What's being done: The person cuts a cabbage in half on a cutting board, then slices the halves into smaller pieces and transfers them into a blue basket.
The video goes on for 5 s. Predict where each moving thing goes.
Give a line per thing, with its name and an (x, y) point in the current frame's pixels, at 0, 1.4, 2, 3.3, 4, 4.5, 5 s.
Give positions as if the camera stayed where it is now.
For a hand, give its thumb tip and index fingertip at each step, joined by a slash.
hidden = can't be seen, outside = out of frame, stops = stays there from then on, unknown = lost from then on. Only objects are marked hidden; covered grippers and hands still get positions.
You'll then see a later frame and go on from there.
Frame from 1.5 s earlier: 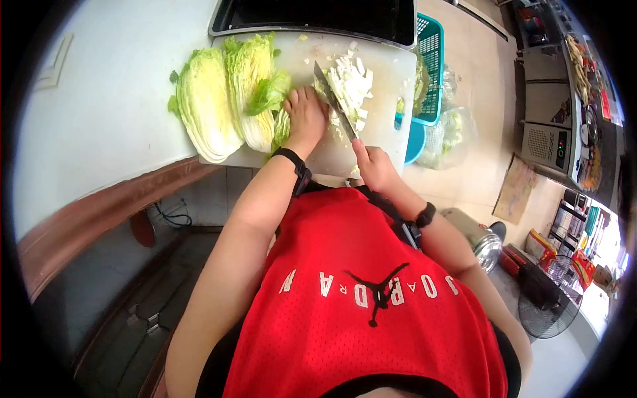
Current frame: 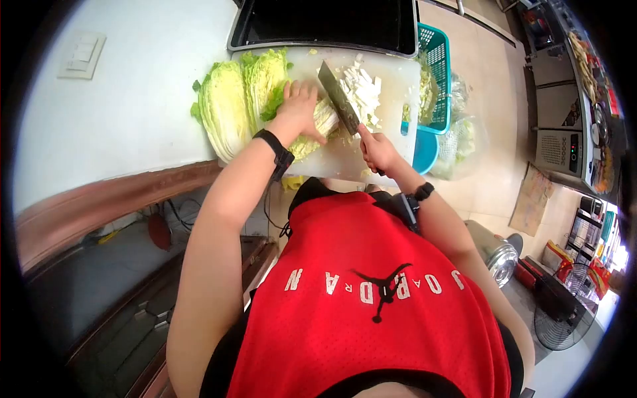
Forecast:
steel cleaver: (339, 99) (342, 109) (330, 98) (337, 103) (323, 92) (332, 107) (323, 102)
left hand: (319, 135)/(313, 80) (332, 114)/(319, 102) (326, 115)/(321, 110) (326, 110)/(321, 107) (323, 112)/(320, 106) (325, 118)/(315, 111) (322, 120)/(318, 119)
right hand: (359, 123)/(365, 149) (368, 142)/(378, 167) (349, 128)/(357, 150) (361, 136)/(370, 162) (342, 121)/(353, 143) (359, 142)/(368, 167) (343, 129)/(355, 157)

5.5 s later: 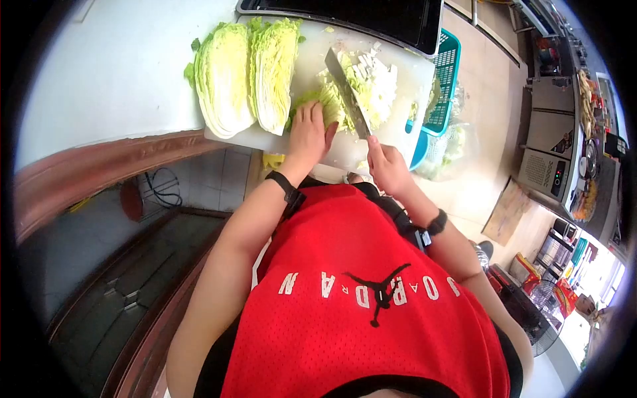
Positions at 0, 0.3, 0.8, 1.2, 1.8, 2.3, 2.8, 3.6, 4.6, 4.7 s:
steel cleaver: (347, 94) (337, 105) (339, 87) (335, 97) (332, 111) (326, 92) (330, 107) (318, 88) (329, 83) (368, 87)
left hand: (331, 117)/(321, 102) (328, 128)/(325, 117) (323, 123)/(322, 106) (331, 118)/(318, 99) (323, 119)/(321, 108) (325, 123)/(320, 114) (321, 129)/(314, 105) (313, 130)/(315, 120) (323, 138)/(315, 121) (326, 130)/(314, 112)
right hand: (370, 134)/(371, 163) (356, 141)/(362, 164) (362, 121)/(365, 154) (360, 136)/(368, 163) (357, 148)/(365, 168) (348, 123)/(354, 145) (356, 146)/(362, 172) (334, 122)/(333, 149) (350, 123)/(350, 149) (381, 132)/(375, 149)

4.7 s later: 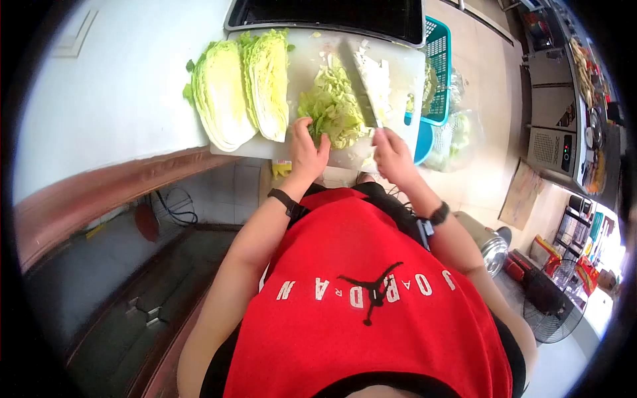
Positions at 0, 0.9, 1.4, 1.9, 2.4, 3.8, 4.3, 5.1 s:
steel cleaver: (359, 85) (394, 100) (389, 93) (390, 81) (426, 76) (423, 71) (391, 63) (386, 69)
chopped cabbage pile: (347, 99) (370, 94) (353, 87) (365, 91) (394, 88) (351, 106) stops
left hand: (325, 132)/(311, 116) (381, 87)/(365, 58) (377, 81)/(369, 65) (377, 67)/(369, 55) (417, 57)/(409, 45) (370, 156)/(331, 131) (352, 140)/(306, 122) (350, 137)/(309, 115)
right hand: (378, 127)/(375, 144) (405, 131)/(394, 149) (400, 118)/(391, 141) (409, 106)/(406, 131) (445, 100)/(442, 125) (452, 96)/(457, 100) (422, 89)/(432, 89) (423, 90)/(435, 92)

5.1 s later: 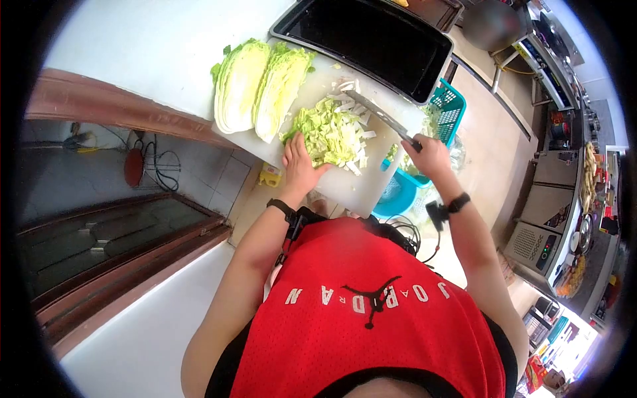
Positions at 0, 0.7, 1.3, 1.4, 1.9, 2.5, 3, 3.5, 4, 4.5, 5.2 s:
steel cleaver: (378, 113) (396, 127) (365, 146) (365, 143) (406, 138) (462, 143) (443, 133) (371, 102) (371, 121) (360, 150) (366, 162)
chopped cabbage pile: (331, 133) (341, 128) (345, 119) (344, 118) (388, 112) (452, 118) (337, 143) (334, 141) (332, 137) (334, 146) (349, 141)
left hand: (328, 162)/(299, 130) (335, 146)/(325, 114) (359, 122)/(352, 110) (359, 120)/(351, 107) (401, 112)/(395, 97) (466, 125)/(458, 97) (341, 171)/(316, 139) (332, 168)/(319, 156) (322, 141)/(313, 129) (333, 133)/(333, 113) (355, 148)/(348, 123)
right hand: (405, 141)/(416, 147) (406, 163)/(404, 176) (366, 175)/(357, 190) (369, 173)/(358, 188) (405, 169)/(394, 184) (459, 162)/(449, 171) (450, 168)/(448, 171) (392, 134)/(400, 136) (390, 163)/(394, 165) (375, 193)/(379, 198) (364, 202)/(352, 210)

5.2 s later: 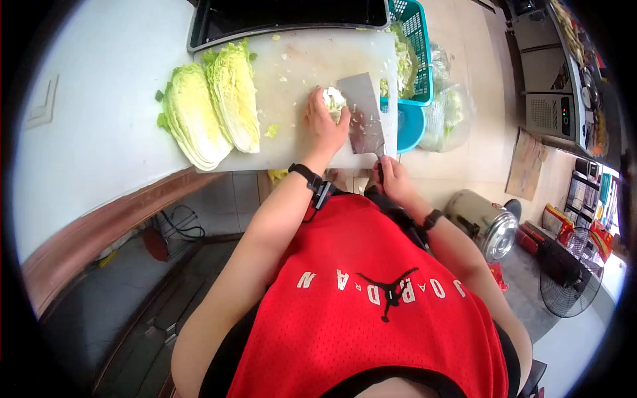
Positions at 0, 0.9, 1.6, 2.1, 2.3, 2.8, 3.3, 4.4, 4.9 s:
steel cleaver: (362, 113) (413, 87) (427, 41) (448, 75) (455, 86) (455, 90) (502, 66) (372, 60) (395, 72)
chopped cabbage pile: (333, 102) (394, 64) (403, 60) stops
napa cabbage wedge: (234, 98) (234, 98) (234, 98) (234, 98) (234, 98) (234, 98) (234, 98) (238, 91) (282, 95)
left hand: (345, 107)/(322, 86) (417, 69)/(403, 43) (320, 102)/(313, 94) (344, 93)/(333, 92) (385, 45)/(373, 42) (342, 136)/(329, 137) (373, 50)/(360, 45) (255, 96)/(213, 92) (294, 85)/(293, 94)
right hand: (383, 154)/(376, 168) (424, 120)/(414, 137) (438, 61)/(440, 72) (460, 98)/(458, 110) (465, 110)/(460, 121) (465, 112)/(460, 124) (512, 109)/(506, 109) (405, 125)/(399, 128) (412, 118)/(413, 127)

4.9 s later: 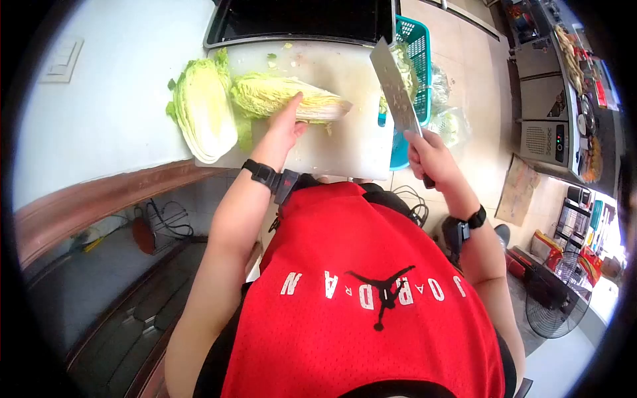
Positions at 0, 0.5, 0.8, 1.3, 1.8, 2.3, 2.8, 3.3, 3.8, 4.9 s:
steel cleaver: (394, 88) (370, 95) (383, 90) (342, 100) (338, 100) (343, 99) (341, 97) (341, 87) (349, 85) (415, 121)
napa cabbage wedge: (288, 100) (288, 98) (291, 117) (292, 121) (293, 121) (294, 120) (293, 121) (292, 121) (293, 120) (298, 121)
left hand: (300, 92)/(298, 101) (336, 106)/(338, 78) (347, 107)/(334, 92) (334, 104)/(328, 94) (336, 109)/(330, 96) (338, 107)/(332, 94) (337, 109)/(333, 95) (335, 112)/(332, 95) (336, 111)/(335, 97) (337, 110)/(337, 95)
right hand: (407, 131)/(407, 139) (394, 137)/(396, 158) (405, 133)/(405, 156) (368, 142)/(379, 161) (353, 137)/(365, 152) (358, 136)/(366, 155) (353, 128)/(361, 147) (355, 117)/(365, 136) (364, 119)/(364, 146) (402, 147)/(389, 164)

